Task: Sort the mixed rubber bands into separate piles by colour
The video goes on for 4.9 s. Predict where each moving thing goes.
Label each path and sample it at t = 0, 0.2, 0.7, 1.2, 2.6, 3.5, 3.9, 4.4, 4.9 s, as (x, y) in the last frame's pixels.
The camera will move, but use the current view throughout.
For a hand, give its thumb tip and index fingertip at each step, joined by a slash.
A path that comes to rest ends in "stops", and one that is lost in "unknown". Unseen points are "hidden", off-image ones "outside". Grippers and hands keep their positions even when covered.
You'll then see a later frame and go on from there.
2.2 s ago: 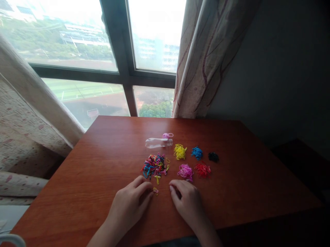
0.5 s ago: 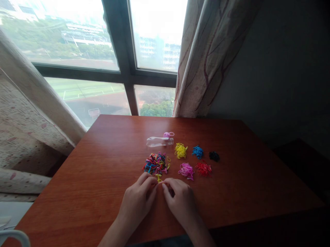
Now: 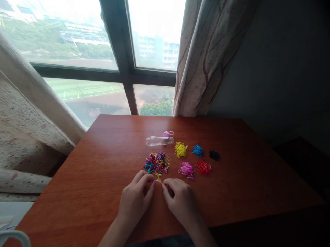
pink rubber band: (157, 180) (155, 179) hidden hidden hidden (178, 166) stops
yellow rubber band: (160, 182) (160, 185) (160, 198) (161, 195) hidden hidden hidden hidden hidden
yellow rubber band: (159, 178) (159, 178) (159, 178) (159, 178) (159, 178) (160, 178) (160, 176) (178, 146) (182, 142)
left hand: (153, 182)/(154, 183) (152, 181)/(153, 182) (178, 167)/(181, 168) (178, 166)/(180, 167) (153, 182)/(157, 182) (155, 181)/(157, 182) (155, 180)/(156, 182) (179, 146)/(178, 147) (180, 142)/(180, 144)
right hand: (166, 186)/(164, 190) (166, 187)/(164, 191) (169, 195)/(166, 199) (170, 195)/(164, 197) (176, 168)/(173, 170) (171, 183)/(166, 186) stops

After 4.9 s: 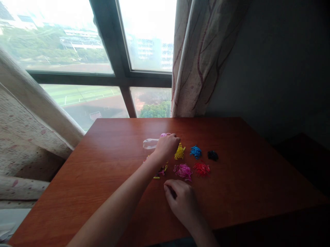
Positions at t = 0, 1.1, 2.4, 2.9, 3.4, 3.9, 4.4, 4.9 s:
yellow rubber band: (156, 178) (156, 178) (156, 178) (157, 179) (181, 148) hidden hidden hidden
left hand: (177, 143)/(178, 145) (147, 182)/(150, 181) (147, 181)/(151, 181) (148, 182)/(150, 182) (147, 181)/(150, 182) (147, 181)/(150, 180) stops
right hand: (168, 187)/(163, 189) (168, 185)/(164, 187) (163, 181)/(160, 183) (164, 180)/(161, 183) (184, 147)/(183, 148) (169, 170)/(167, 171) (162, 177)/(160, 179) (161, 179)/(159, 182)

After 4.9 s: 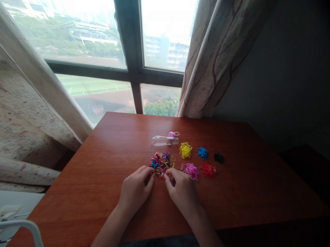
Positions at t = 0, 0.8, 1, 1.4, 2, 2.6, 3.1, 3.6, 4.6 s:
black rubber band: hidden (167, 181) (169, 184) (166, 182) (197, 170) (222, 160) hidden hidden hidden
pink rubber band: (163, 174) (166, 180) (168, 182) (165, 181) stops
red rubber band: (162, 176) (164, 181) (166, 183) (163, 180) stops
left hand: (153, 175)/(154, 175) (155, 176)/(157, 176) (155, 177)/(157, 177) (154, 176)/(156, 176) (155, 177)/(157, 176) (155, 177)/(157, 177) (151, 173)/(153, 173) (151, 173)/(154, 169) (152, 174)/(155, 166)
right hand: (169, 175)/(166, 178) (173, 184)/(171, 187) (175, 186)/(173, 189) (172, 184)/(170, 187) (199, 172)/(197, 175) (225, 160)/(224, 161) (182, 182)/(178, 185) (177, 186)/(173, 190) (176, 187)/(173, 190)

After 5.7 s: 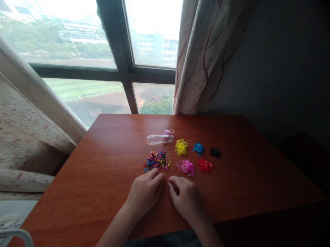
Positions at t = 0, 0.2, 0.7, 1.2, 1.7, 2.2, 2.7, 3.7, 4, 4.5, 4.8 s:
pink rubber band: hidden hidden (155, 174) (158, 175) (155, 174) (154, 175) (154, 176) (181, 160) (181, 162) (179, 164) hidden
red rubber band: hidden hidden (155, 175) (158, 177) (157, 176) (160, 179) (211, 166) hidden hidden hidden hidden
left hand: (162, 180)/(163, 183) (156, 177)/(158, 177) (151, 180)/(153, 178) (154, 178)/(156, 178) (151, 178)/(153, 178) (151, 178)/(152, 179) (152, 178)/(152, 179) (179, 162)/(179, 165) (180, 164)/(179, 166) (171, 165)/(172, 167) (147, 173)/(149, 172)
right hand: (173, 184)/(170, 187) (172, 184)/(169, 187) (172, 184)/(169, 187) (172, 183)/(169, 186) (162, 180)/(159, 178) (165, 182)/(162, 185) (215, 168)/(214, 168) (193, 182)/(190, 184) (193, 182)/(189, 182) (193, 182)/(190, 183) (188, 186)/(185, 188)

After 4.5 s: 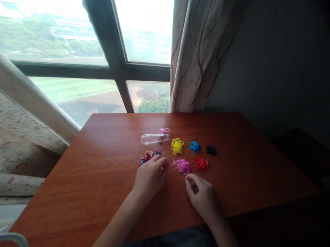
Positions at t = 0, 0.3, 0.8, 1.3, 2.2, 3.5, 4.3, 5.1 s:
blue rubber band: (143, 171) (145, 171) (143, 173) (144, 174) (157, 176) hidden hidden hidden
left hand: (166, 165)/(168, 167) (141, 174)/(144, 173) (138, 174)/(140, 169) (138, 176)/(139, 176) (153, 177)/(155, 178) (161, 153)/(164, 152) (143, 173)/(143, 172) (145, 174)/(147, 176)
right hand: (189, 181)/(186, 182) (184, 185)/(181, 187) (168, 185)/(165, 189) (168, 184)/(166, 188) (167, 183)/(165, 187) (170, 185)/(162, 180) (168, 182)/(160, 180) (168, 182)/(160, 180)

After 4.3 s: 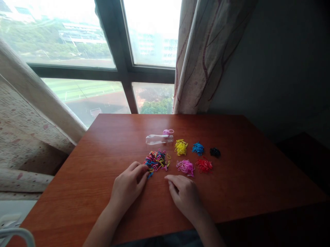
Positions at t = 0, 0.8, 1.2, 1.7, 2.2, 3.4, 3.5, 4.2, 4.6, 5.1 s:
black rubber band: (151, 175) (151, 175) (151, 175) (151, 175) (152, 177) (218, 153) (218, 153) hidden hidden hidden
yellow rubber band: hidden hidden hidden hidden (149, 171) (149, 171) (148, 171) (149, 171) (153, 164) (182, 143)
left hand: (148, 173)/(148, 171) (150, 174)/(151, 176) (144, 172)/(145, 172) (145, 174)/(146, 172) (144, 174)/(146, 173) (145, 174)/(146, 173) (145, 174)/(146, 173) (145, 173)/(145, 174) (152, 166)/(152, 167) (181, 144)/(182, 144)
right hand: (172, 182)/(164, 179) (172, 182)/(164, 180) (172, 182)/(164, 181) (155, 181)/(154, 179) (158, 177)/(156, 180) (220, 152)/(221, 154) (220, 151)/(221, 153) (192, 179)/(189, 182) (186, 182)/(184, 187) (186, 183)/(183, 187)

